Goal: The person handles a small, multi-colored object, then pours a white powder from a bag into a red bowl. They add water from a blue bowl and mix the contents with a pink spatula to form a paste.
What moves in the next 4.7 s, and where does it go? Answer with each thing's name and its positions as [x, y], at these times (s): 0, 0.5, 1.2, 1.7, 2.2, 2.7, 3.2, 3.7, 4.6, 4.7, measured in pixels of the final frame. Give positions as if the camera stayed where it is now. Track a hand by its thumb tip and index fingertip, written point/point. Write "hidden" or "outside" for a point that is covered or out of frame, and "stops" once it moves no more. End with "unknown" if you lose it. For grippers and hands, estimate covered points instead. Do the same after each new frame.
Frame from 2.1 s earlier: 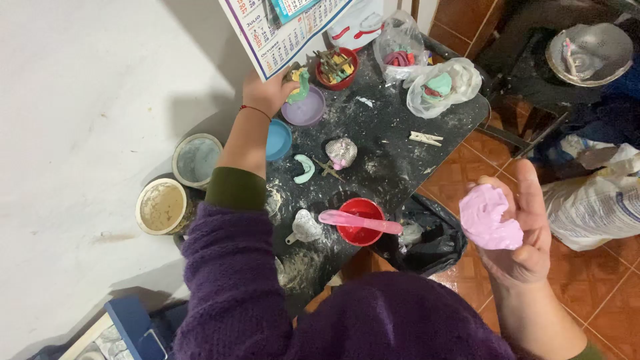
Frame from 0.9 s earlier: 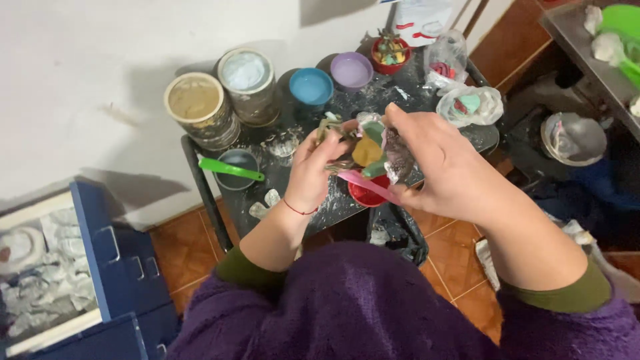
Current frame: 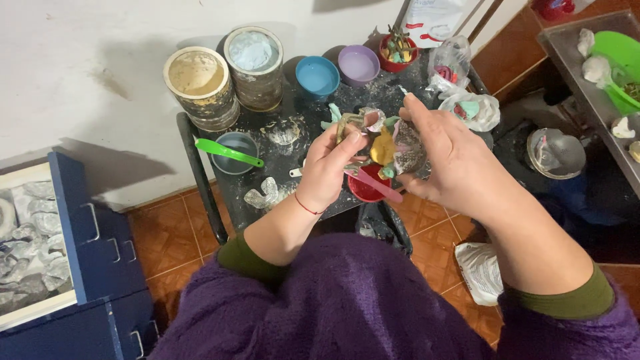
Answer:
metal impression tray with pink paste: [408, 148] [409, 147] [407, 145] [395, 134] [408, 156] [414, 141] [416, 134] [415, 126] [421, 116] [423, 114]
brass articulator with yellow dental model: [368, 142] [368, 140] [370, 139] [352, 133] [364, 152] [370, 145] [370, 141] [370, 137] [383, 145] [387, 146]
left hand: [357, 134]/[364, 137] [356, 130]/[374, 114] [357, 131]/[374, 119] [321, 111]/[338, 105] [347, 133]/[372, 107] [365, 146]/[360, 105] [367, 149]/[357, 102] [383, 161]/[351, 104] [403, 169]/[375, 111] [403, 175]/[384, 115]
right hand: [406, 181]/[412, 94] [406, 182]/[414, 95] [412, 178]/[409, 93] [422, 183]/[484, 89] [401, 179]/[486, 133] [424, 187]/[484, 150] [407, 217]/[479, 157] [387, 224]/[471, 169] [429, 216]/[524, 168] [405, 213]/[503, 177]

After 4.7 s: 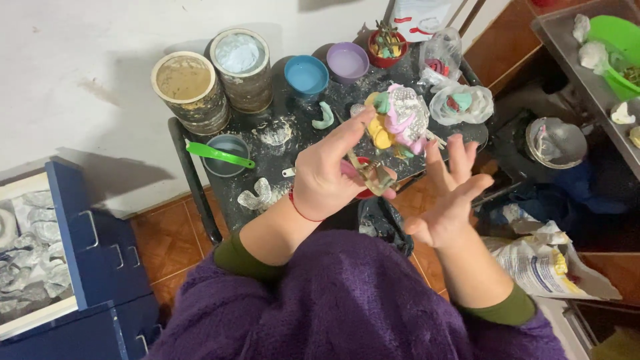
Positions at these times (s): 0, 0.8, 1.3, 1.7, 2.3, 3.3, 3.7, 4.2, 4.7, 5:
metal impression tray with pink paste: [406, 116] [399, 119] [402, 125] [399, 121] [395, 127] [391, 139] [400, 156] [348, 188] [342, 196] [342, 192]
brass articulator with yellow dental model: [372, 150] [372, 150] [358, 156] [358, 148] [347, 145] [340, 146] [363, 157] [352, 145] [367, 165] [367, 161]
left hand: [390, 178]/[366, 119] [372, 157]/[374, 130] [357, 144]/[372, 110] [377, 167]/[352, 112] [366, 175]/[320, 112] [349, 172]/[312, 101] [371, 190]/[369, 120] [337, 168]/[375, 114] [345, 196]/[400, 144] [353, 182]/[400, 138]
right hand: [395, 216]/[489, 176] [410, 205]/[450, 149] [440, 202]/[486, 130] [396, 213]/[457, 169] [385, 229]/[459, 182] [414, 231]/[463, 181] [447, 219]/[494, 169] [447, 213]/[456, 164] [391, 265]/[386, 205] [379, 255]/[374, 187]

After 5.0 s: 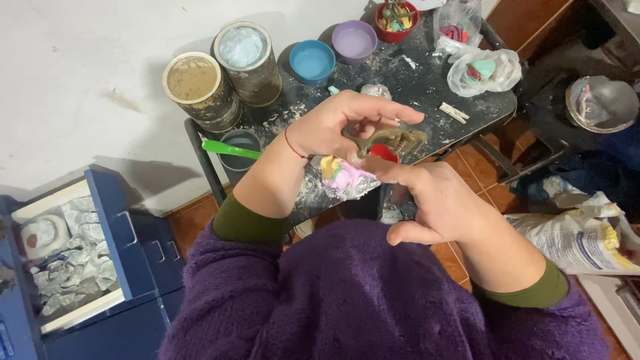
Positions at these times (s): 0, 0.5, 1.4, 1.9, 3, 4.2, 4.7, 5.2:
metal impression tray with pink paste: [351, 180] [351, 181] [353, 180] [356, 181] [354, 159] [365, 149] [365, 181] [363, 187]
brass articulator with yellow dental model: [375, 146] [377, 150] [374, 147] [373, 147] [368, 106] [371, 105] [388, 127] [391, 129]
left hand: [360, 170]/[411, 119] [362, 168]/[420, 123] [353, 159]/[411, 111] [348, 158]/[404, 105] [332, 88]/[383, 61] [331, 103]/[375, 70] [348, 112]/[404, 89] [347, 115]/[409, 88]
right hand: [391, 244]/[384, 173] [393, 236]/[381, 172] [437, 218]/[428, 172] [401, 248]/[419, 212] [402, 240]/[417, 205] [379, 216]/[397, 176] [383, 240]/[421, 207] [481, 222]/[477, 142]

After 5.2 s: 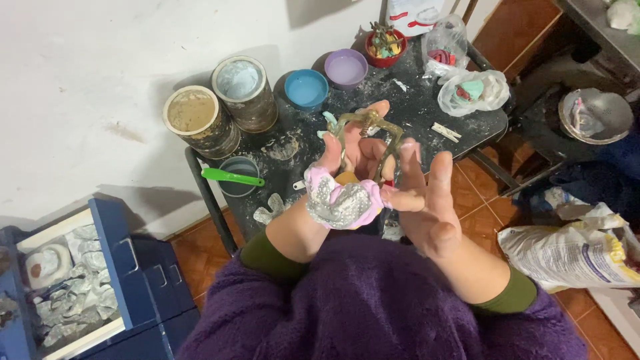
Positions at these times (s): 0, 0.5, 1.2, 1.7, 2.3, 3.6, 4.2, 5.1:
metal impression tray with pink paste: [343, 201] [339, 192] [368, 210] [376, 205] [374, 209] [367, 203] [278, 148] [292, 132]
brass articulator with yellow dental model: [365, 145] [352, 140] [351, 172] [359, 181] [355, 183] [348, 172] [239, 151] [284, 139]
red mixing bowl: [387, 184] [387, 184] [387, 184] [387, 184] [387, 184] [387, 184] [387, 184] [383, 164]
left hand: [321, 134]/[380, 106] [312, 131]/[363, 104] [337, 199]/[368, 131] [349, 234]/[377, 138] [339, 221]/[369, 142] [339, 202]/[357, 135] [246, 163]/[204, 128] [297, 144]/[270, 128]
right hand: [452, 229]/[442, 153] [389, 264]/[439, 208] [502, 225]/[500, 136] [508, 232]/[507, 139] [488, 250]/[488, 143] [535, 177]/[501, 103] [394, 197]/[394, 168] [395, 197]/[380, 180]

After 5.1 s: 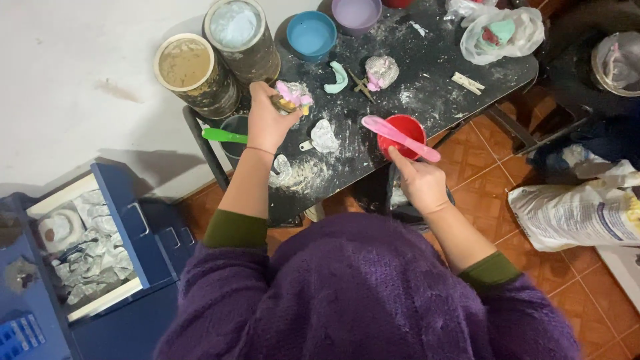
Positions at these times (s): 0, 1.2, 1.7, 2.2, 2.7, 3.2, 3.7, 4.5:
brass articulator with yellow dental model: [286, 104] [285, 113] [272, 107] stops
pink spatula: [400, 138] [400, 138] [400, 138] [400, 138] [400, 138] [400, 138] [400, 138] [384, 132]
red mixing bowl: [401, 137] [389, 130] [389, 130] [388, 131] [387, 130] [385, 130] stops
left hand: [300, 109]/[269, 91] [285, 134]/[273, 105] [367, 168]/[378, 103] [394, 154]/[404, 103] [392, 151]/[404, 103] [395, 158]/[399, 100] [391, 151]/[400, 101] [383, 151]/[356, 77]
right hand: [407, 168]/[392, 150] [397, 155]/[388, 144] [404, 170]/[413, 142] [414, 179]/[413, 177] [406, 182]/[405, 175] [427, 168]/[432, 153] [400, 185]/[395, 182] [410, 152]/[403, 127]

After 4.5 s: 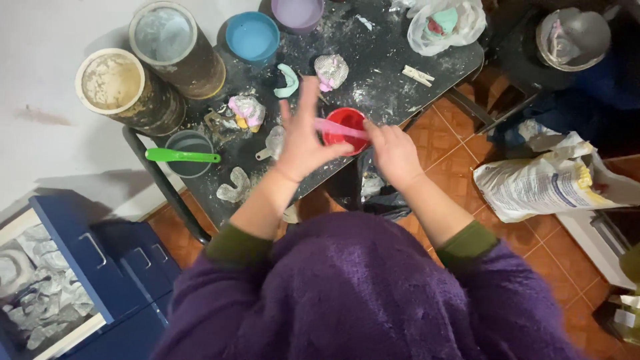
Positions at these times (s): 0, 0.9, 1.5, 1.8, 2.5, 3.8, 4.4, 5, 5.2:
pink spatula: [348, 131] [381, 152] [404, 166] [380, 146] [409, 161] [381, 117] [391, 124] [403, 147] [388, 129]
red mixing bowl: [346, 131] [351, 128] [352, 128] [353, 131] [350, 129] [343, 134] [352, 136] [362, 140] [365, 143]
left hand: [349, 150]/[311, 78] [364, 156]/[360, 96] [363, 147]/[359, 97] [367, 161]/[362, 98] [362, 149]/[356, 96] [325, 164]/[308, 123] [313, 119]/[342, 103] [337, 104]/[368, 105] [362, 111]/[378, 101]
right hand: [379, 146]/[368, 121] [376, 160]/[361, 139] [432, 188]/[414, 166] [390, 158]/[390, 167] [416, 168]/[421, 175] [384, 128]/[374, 131] [399, 147]/[398, 136] [433, 163]/[420, 146] [423, 137]/[402, 118]

